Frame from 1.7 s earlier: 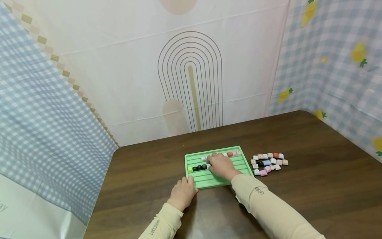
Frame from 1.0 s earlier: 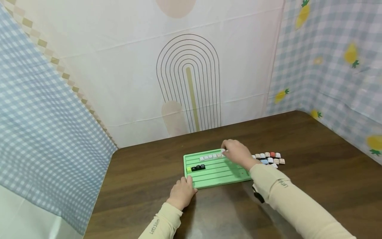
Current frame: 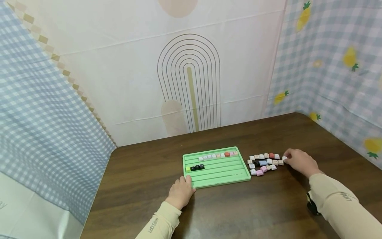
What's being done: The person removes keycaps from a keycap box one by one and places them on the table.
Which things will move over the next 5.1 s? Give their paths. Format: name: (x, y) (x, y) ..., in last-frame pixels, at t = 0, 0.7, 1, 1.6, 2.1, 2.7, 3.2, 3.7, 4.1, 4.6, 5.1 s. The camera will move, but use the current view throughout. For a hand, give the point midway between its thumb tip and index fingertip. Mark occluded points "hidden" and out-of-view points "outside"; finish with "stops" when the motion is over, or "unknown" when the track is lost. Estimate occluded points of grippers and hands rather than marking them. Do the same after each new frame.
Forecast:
black keycap: (202, 167) (202, 167) (202, 167) (202, 167) (202, 166) (209, 154) (268, 142) (283, 155) stops
right hand: (285, 158) (276, 149) (241, 145) (205, 163) (202, 167) (210, 156) (266, 143) (284, 156) (281, 152) (238, 147) (204, 162)

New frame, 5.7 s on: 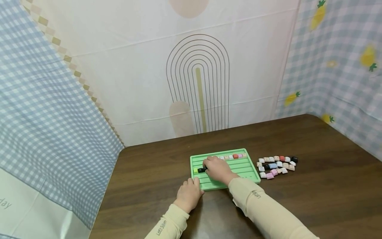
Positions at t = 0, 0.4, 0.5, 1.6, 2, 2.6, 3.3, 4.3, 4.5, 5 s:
black keycap: (205, 169) (204, 165) (205, 163) (300, 156) (297, 167) stops
black keycap: (200, 171) (200, 171) (200, 171) (200, 171) (200, 171) (200, 171) (200, 171) (199, 170) (202, 165) (260, 148)
right hand: (207, 168) (206, 165) (207, 163) (297, 154) (299, 167) unknown

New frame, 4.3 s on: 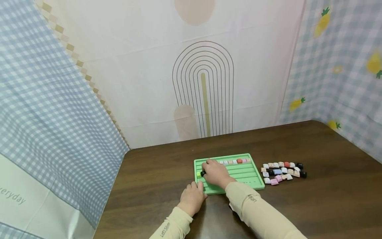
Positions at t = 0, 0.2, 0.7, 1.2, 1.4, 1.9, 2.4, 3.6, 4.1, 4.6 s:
black keycap: (203, 173) (206, 168) (264, 153) (306, 164) (305, 169) stops
lime green keycap: (199, 174) (199, 174) (199, 174) (199, 174) (199, 174) (199, 174) (199, 174) (199, 174) (208, 168) (262, 165)
right hand: (206, 172) (210, 168) (264, 154) (306, 165) (305, 170) (301, 164) (252, 158) (199, 173) (209, 168) (260, 165)

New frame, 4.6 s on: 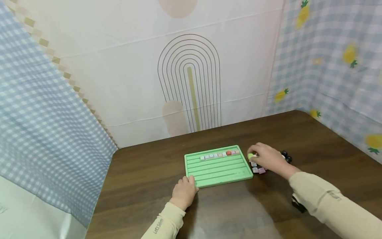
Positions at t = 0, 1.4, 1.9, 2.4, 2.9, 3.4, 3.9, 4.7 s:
lime green keycap: (251, 156) (269, 172) stops
beige keycap: (237, 152) (237, 152) (237, 152) (236, 152) (242, 149) (249, 147) (250, 152) hidden
right hand: (249, 157) (254, 154) (236, 152) (236, 152) (237, 152) (248, 147) (250, 152) (233, 151)

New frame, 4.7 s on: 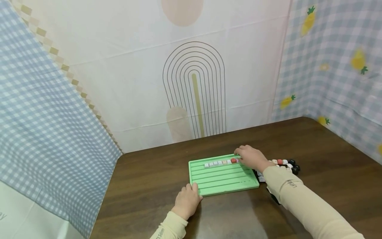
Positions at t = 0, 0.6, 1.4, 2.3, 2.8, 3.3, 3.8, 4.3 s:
pink keycap: (238, 160) (246, 155) (256, 149) (261, 158) stops
red keycap: (233, 161) (233, 161) (233, 161) (233, 161) (233, 161) (233, 160) (233, 160) (244, 151)
right hand: (238, 158) (237, 160) (256, 150) (262, 157) (250, 153) (233, 160) (234, 161) (244, 152)

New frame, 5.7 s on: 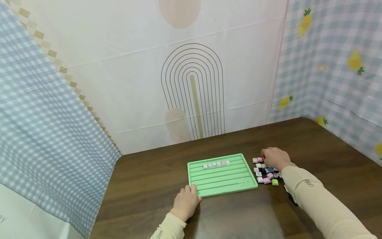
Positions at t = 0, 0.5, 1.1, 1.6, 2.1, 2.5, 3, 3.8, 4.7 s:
white keycap: (227, 163) (227, 163) (227, 163) (227, 162) (234, 156) (260, 147) (269, 156) hidden (269, 157)
right hand: (265, 159) (257, 153) (230, 160) (228, 162) (235, 156) (259, 148) (269, 156) (255, 153) (223, 163)

